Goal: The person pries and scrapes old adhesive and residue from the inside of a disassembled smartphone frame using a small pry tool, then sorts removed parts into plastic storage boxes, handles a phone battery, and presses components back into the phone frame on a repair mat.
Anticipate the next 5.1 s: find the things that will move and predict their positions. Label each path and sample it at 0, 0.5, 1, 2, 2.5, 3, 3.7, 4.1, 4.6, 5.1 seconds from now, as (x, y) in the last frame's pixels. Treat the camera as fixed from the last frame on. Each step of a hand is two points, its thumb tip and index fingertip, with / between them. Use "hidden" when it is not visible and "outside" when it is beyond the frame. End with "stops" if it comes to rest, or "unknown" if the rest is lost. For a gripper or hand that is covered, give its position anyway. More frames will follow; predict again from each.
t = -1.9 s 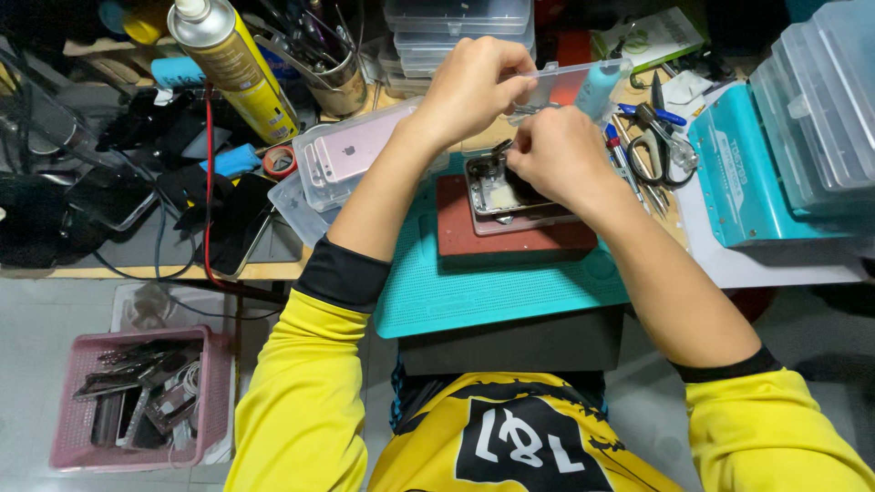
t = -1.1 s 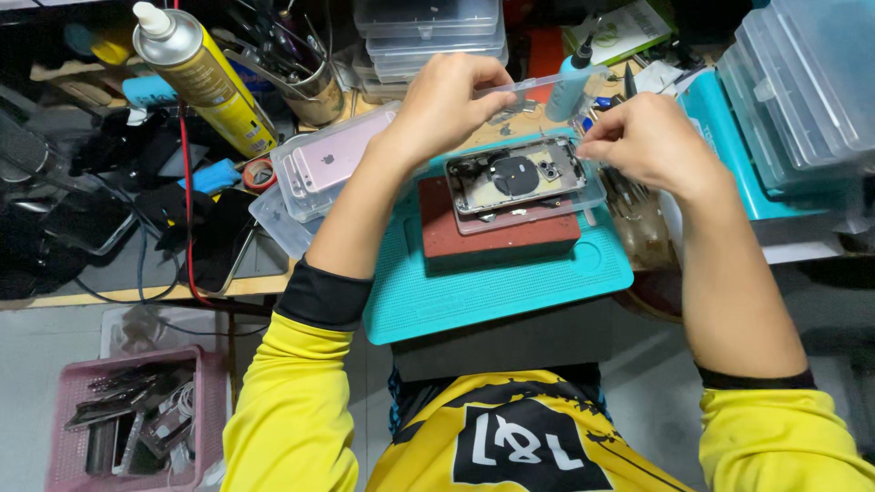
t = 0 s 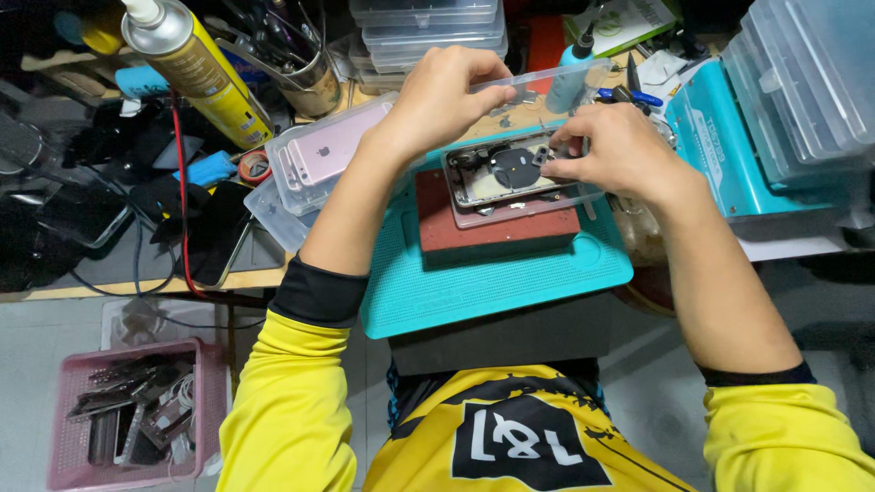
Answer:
clear plastic box holding a phone frame with a round black coil: (524, 174) (512, 166) (492, 155) (498, 161) (524, 167) (529, 179) (555, 169) (694, 134) (448, 104) (335, 112)
left hand: (510, 95)/(502, 82) (473, 80)/(474, 52) (429, 85)/(436, 33) (435, 93)/(439, 46) (489, 202)/(470, 167) (520, 228)/(480, 200) (535, 212)/(520, 159) (644, 179)/(681, 87) (331, 160)/(297, 126) (316, 174)/(214, 71)
right hand: (547, 176)/(561, 147) (512, 146)/(511, 126) (457, 140)/(450, 136) (447, 165)/(444, 152) (573, 121)/(582, 97) (544, 224)/(541, 164) (559, 215)/(562, 148) (706, 197)/(748, 114) (504, 151)/(483, 74) (391, 128)/(334, 46)

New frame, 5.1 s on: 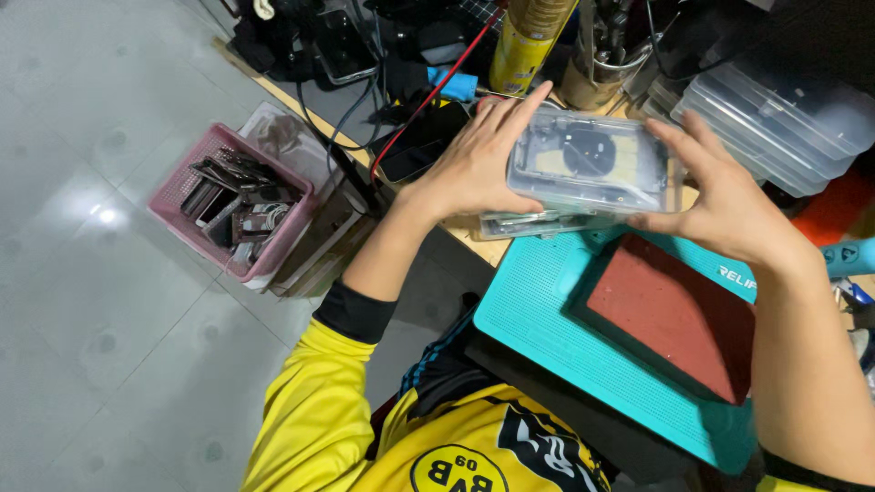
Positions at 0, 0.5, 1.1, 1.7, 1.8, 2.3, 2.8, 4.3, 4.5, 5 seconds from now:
clear plastic box holding a phone frame with a round black coil: (591, 164) (557, 171) (499, 167) stops
clear plastic box holding a dark phone: outside outside outside outside outside outside (832, 343) (780, 334) (810, 385) (854, 350)
left hand: (537, 210)/(544, 81) (540, 235)/(562, 121) (696, 324)/(764, 259) outside outside outside outside outside outside outside
right hand: (634, 226)/(652, 121) (623, 228)/(620, 125) (762, 317)/(815, 270) outside outside outside outside outside outside outside

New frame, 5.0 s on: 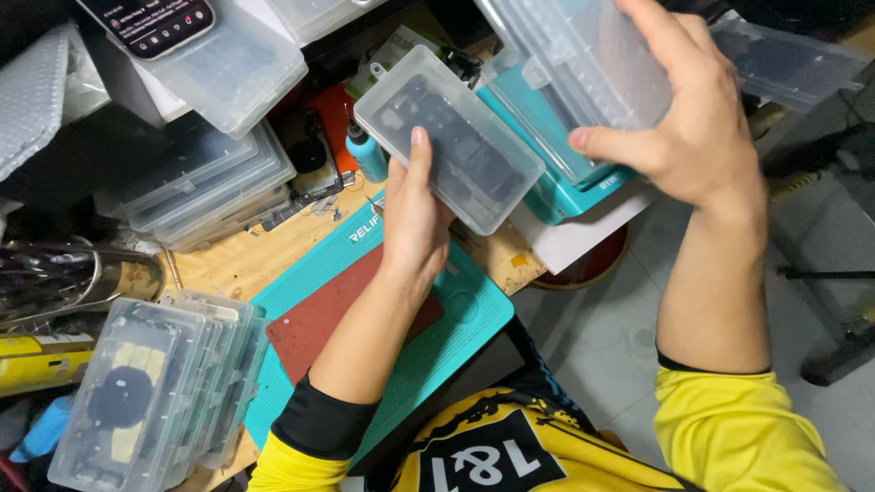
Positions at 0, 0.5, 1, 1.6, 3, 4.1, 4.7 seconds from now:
clear plastic box holding a dark phone: (448, 139) (410, 190) (385, 216) (375, 226) (288, 278) (445, 264) (340, 259)
clear plastic box holding a phone screen with a white patch: (554, 96) (411, 162) (379, 188) (370, 193) (293, 245) (482, 186) (482, 136)
clear plastic box lined with bubble wrap: (602, 55) (545, 75) (574, 104) (570, 112) (372, 66) hidden hidden
empty clear plastic box: (554, 130) (555, 132) (557, 133) (555, 142) (367, 89) hidden hidden
left hand: (417, 130)/(434, 114) (393, 174)/(407, 157) (357, 201)/(375, 182) (346, 209)/(364, 190) (260, 273)/(284, 240) (427, 228)/(435, 191) (336, 262)/(335, 233)
right hand: (580, 141)/(625, 5) (532, 163)/(575, 65) (564, 195)/(603, 109) (567, 190)/(603, 125) (353, 101)/(382, 41) (507, 288)/(541, 182) (485, 210)/(509, 143)

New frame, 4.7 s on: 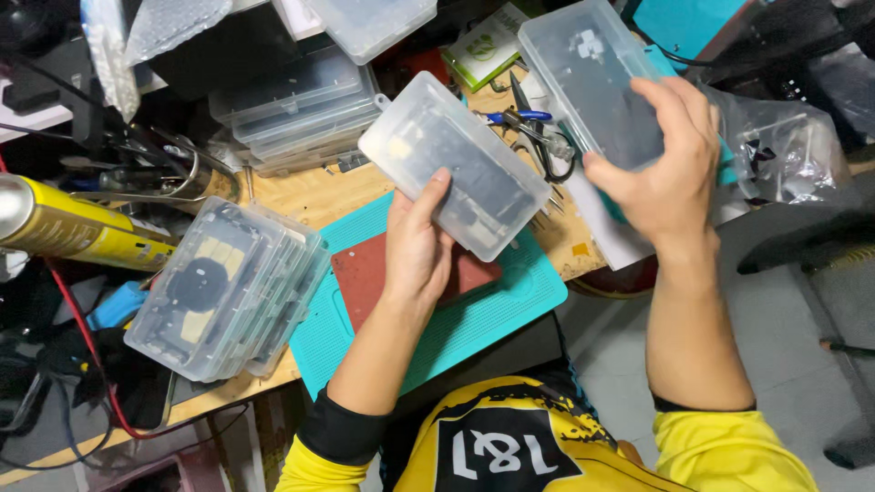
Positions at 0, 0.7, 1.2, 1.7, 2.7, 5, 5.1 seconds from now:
clear plastic box holding a dark phone: (454, 165) (422, 174) (413, 166) (428, 156) (725, 65) hidden hidden
clear plastic box holding a phone screen with a white patch: (599, 89) (451, 36) hidden hidden hidden hidden hidden
left hand: (440, 176)/(439, 154) (400, 182)/(405, 161) (391, 174)/(397, 151) (410, 163)/(411, 139) (649, 71)/(629, 29) (385, 61)/(397, 43) (417, 70)/(430, 57)
right hand: (587, 159)/(632, 94) (491, 76)/(504, 57) (448, 48)/(471, 61) unknown

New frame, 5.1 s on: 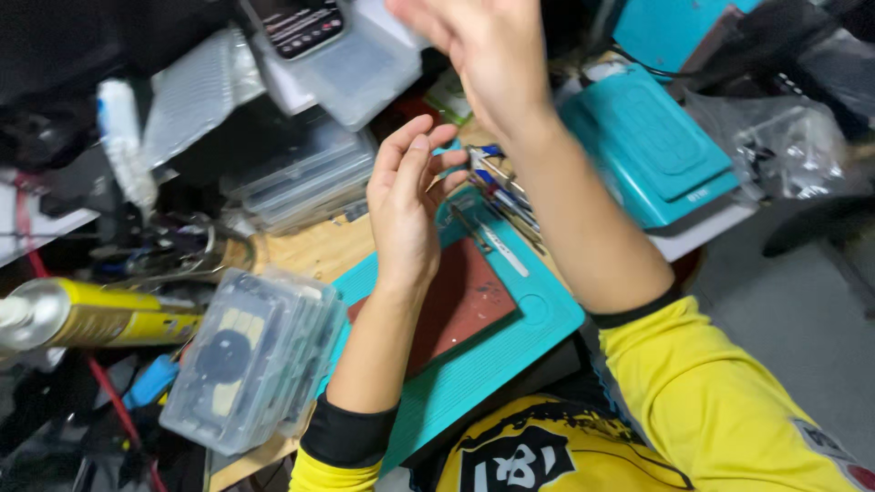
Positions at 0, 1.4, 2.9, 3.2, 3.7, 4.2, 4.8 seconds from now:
clear plastic box holding a phone with gold parts: outside outside (653, 128) (478, 184) (371, 222) (356, 232) (360, 236)
left hand: (424, 140)/(434, 123) (571, 198)/(558, 157) (569, 200)/(569, 163) (417, 258)/(419, 218) (324, 271)/(339, 245) (351, 265)/(345, 233) (337, 273)/(321, 221)
right hand: (464, 17)/outside (634, 133)/(635, 120) (768, 151)/(736, 146) (577, 187)/(557, 181) (444, 265)/(424, 158) (412, 260)/(407, 185) (441, 234)/(426, 206)

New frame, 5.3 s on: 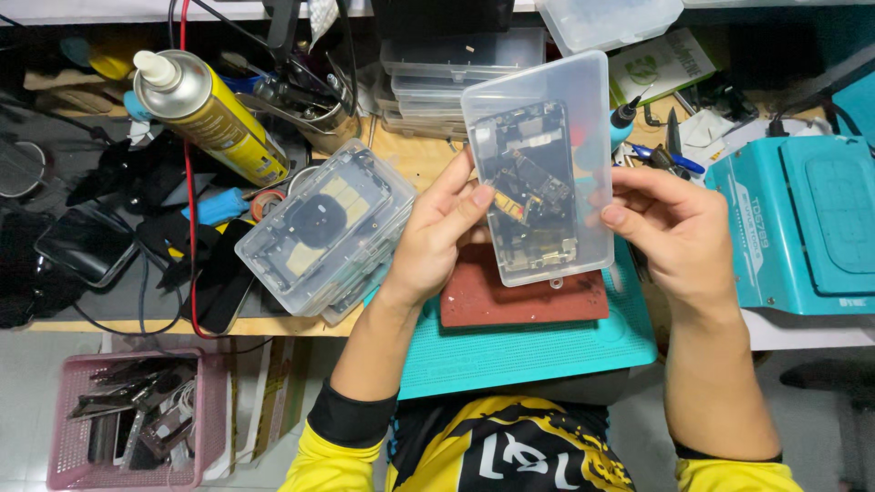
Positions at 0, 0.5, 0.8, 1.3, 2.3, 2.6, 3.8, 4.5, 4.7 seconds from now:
clear plastic box holding a phone frame with a round black coil: (324, 224) (324, 224) (324, 224) (324, 224) (324, 224) (324, 224) (324, 224) (343, 211) (349, 204)
clear plastic box holding a phone with gold parts: (540, 169) (551, 172) (565, 170) (589, 153) outside outside (817, 67) hidden hidden
left hand: (487, 190)/(496, 137) (494, 188)/(506, 137) (501, 167)/(517, 130) (516, 169)/(531, 129) (860, 269)/(846, 244) (859, 279)/(850, 293) (627, 179)/(629, 155) (334, 233)/(297, 208) (338, 279)/(249, 231)
right hand: (607, 213)/(605, 177) (616, 219)/(617, 178) (610, 263)/(611, 203) (626, 249)/(618, 222) outside outside (807, 42)/(782, 44) (448, 186)/(450, 169) (399, 194)/(407, 164)

